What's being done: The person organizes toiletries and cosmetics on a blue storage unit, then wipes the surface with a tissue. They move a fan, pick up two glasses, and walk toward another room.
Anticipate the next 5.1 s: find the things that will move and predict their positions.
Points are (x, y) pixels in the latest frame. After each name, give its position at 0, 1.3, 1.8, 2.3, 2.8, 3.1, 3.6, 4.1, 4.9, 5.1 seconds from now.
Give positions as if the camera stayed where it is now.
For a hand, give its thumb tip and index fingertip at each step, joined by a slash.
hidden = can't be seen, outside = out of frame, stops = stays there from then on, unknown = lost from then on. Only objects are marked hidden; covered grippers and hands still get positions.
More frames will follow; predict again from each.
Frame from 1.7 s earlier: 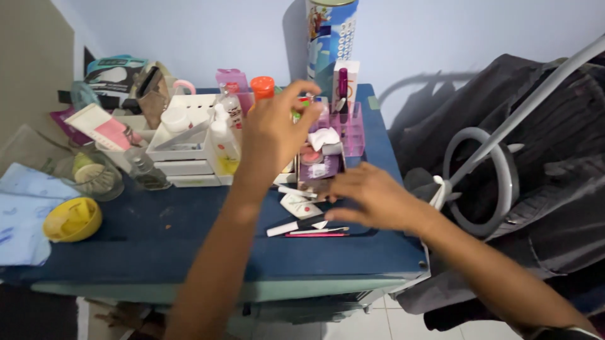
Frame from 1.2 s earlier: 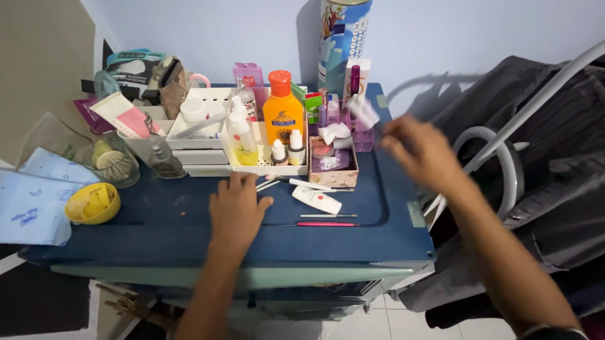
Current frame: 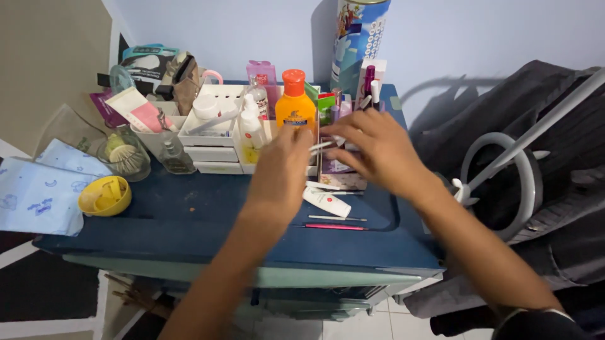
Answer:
small white sunscreen bottle: (327, 202) (334, 205) (334, 206) (332, 206) (344, 166) (358, 144) (275, 137) (274, 136) (275, 147) (275, 147)
thin white makeup brush: hidden hidden hidden hidden hidden hidden (294, 205) (294, 205) (292, 192) (304, 176)
left hand: (303, 153)/(308, 144) (325, 207)/(334, 185) (325, 208)/(332, 185) (321, 215)/(326, 198) (341, 182)/(340, 164) (319, 202)/(316, 195) (284, 210)/(282, 203) (283, 211)/(281, 204) (279, 197)/(277, 191) (287, 183)/(287, 180)
right hand: (329, 151)/(325, 129) (349, 89)/(354, 83) (353, 80)/(358, 75) (343, 99)/(349, 61) (350, 179)/(354, 158) (368, 148)/(368, 128) (276, 141)/(282, 119) (272, 140)/(267, 119) (305, 202)/(298, 191) (329, 187)/(331, 173)

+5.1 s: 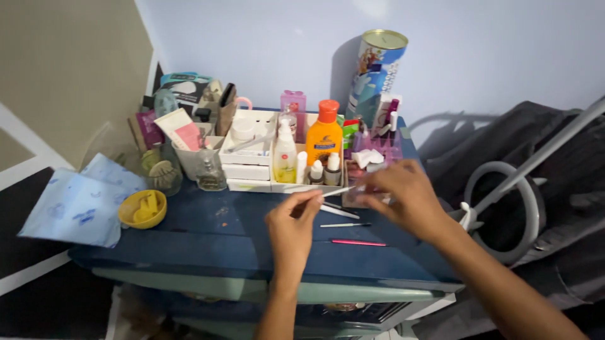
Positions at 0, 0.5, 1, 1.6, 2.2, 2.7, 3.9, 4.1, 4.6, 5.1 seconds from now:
white makeup brush with pink bristles: (333, 210) (333, 210) (333, 210) (333, 210) (340, 210) (334, 215) (453, 127) (425, 131) (384, 125) (384, 125)
slim silver-white cosmetic tool: (344, 225) (342, 225) (340, 225) (371, 169) hidden hidden hidden hidden hidden hidden
thin white makeup brush: (337, 192) (424, 164) (414, 119) hidden hidden hidden hidden hidden hidden hidden
left hand: (322, 198)/(322, 195) (376, 217)/(369, 189) (332, 225)/(335, 225) (367, 179)/(367, 177) (333, 216)/(331, 208) (326, 219)/(325, 213) (337, 177)/(338, 172) (348, 178)/(342, 178) (371, 151)/(367, 145) (378, 133)/(376, 129)
right hand: (360, 202)/(362, 190) (406, 172)/(406, 168) (404, 128)/(411, 129) (372, 181)/(375, 175) (375, 131)/(383, 123) (380, 126)/(382, 108) (433, 139)/(444, 128) (409, 142)/(420, 134) (399, 140)/(415, 129) (426, 165)/(429, 157)

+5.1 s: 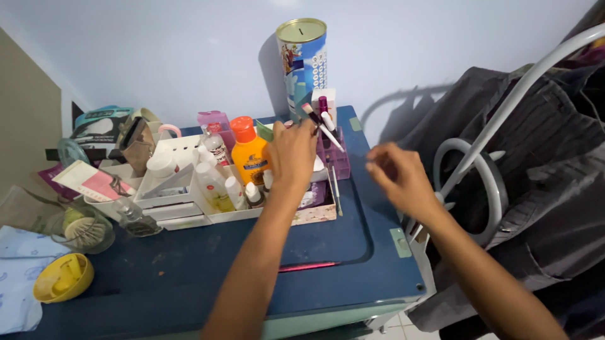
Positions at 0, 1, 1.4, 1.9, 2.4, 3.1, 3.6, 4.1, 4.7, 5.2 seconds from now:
thin pink-handled brush: (306, 266) (314, 249) (349, 154) (343, 139) (327, 148) (327, 148) (327, 148) (327, 148) (327, 148) hidden
thin white makeup brush: (336, 191) (336, 191) (336, 191) (336, 191) (336, 191) (336, 191) (336, 191) (336, 191) (329, 137) hidden
thin metal pin tool: (262, 280) (262, 280) (299, 257) (276, 241) (264, 209) (306, 139) hidden hidden hidden hidden
left hand: (313, 138)/(311, 134) (282, 198)/(277, 185) (290, 263)/(281, 265) (264, 248)/(267, 247) (282, 204)/(282, 199) (280, 179)/(282, 176) (271, 179)/(271, 178) (266, 179)/(268, 179) (267, 180)/(269, 180) (273, 182)/(276, 183)
right hand: (363, 168)/(365, 160) (329, 248)/(333, 236) (367, 162)/(360, 143) (358, 133)/(355, 126) (331, 129)/(334, 116) (317, 127)/(325, 122) (310, 143)/(313, 129) (345, 185)/(353, 178) (346, 142)/(349, 139) (319, 141)/(320, 121)

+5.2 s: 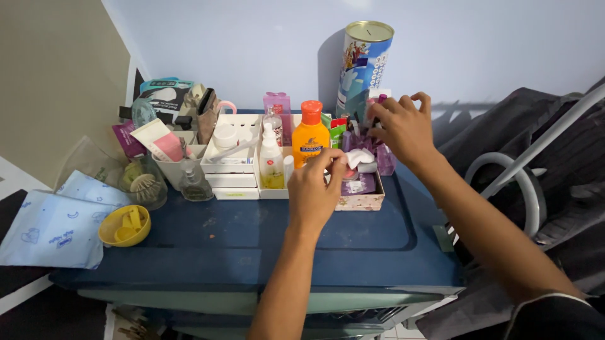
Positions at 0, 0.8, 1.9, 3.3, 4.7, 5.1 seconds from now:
left hand: (343, 159)/(345, 160) outside/(533, 304) outside outside outside outside
right hand: (371, 134)/(377, 115) outside/(561, 315) outside outside outside outside

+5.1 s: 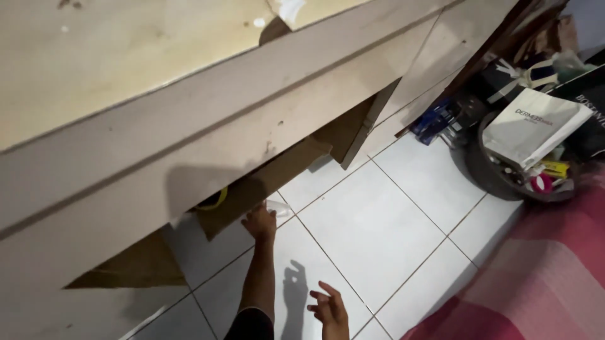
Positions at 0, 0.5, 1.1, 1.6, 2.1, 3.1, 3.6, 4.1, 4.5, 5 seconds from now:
clear plastic Vit cup: (278, 209) (363, 242) hidden outside hidden hidden hidden hidden hidden hidden
left hand: (272, 212)/(260, 208) (343, 237)/(342, 237) unknown
right hand: (323, 299)/(319, 286) (348, 273)/(389, 240) unknown

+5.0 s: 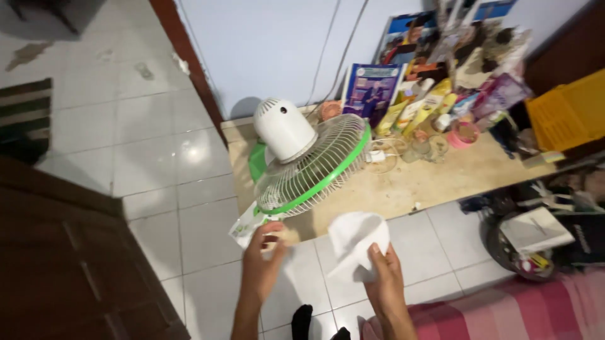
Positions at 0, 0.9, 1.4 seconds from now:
white tissue: (357, 242) outside hidden
left hand: (286, 248)/(283, 229) outside outside
right hand: (372, 249)/(366, 234) outside unknown

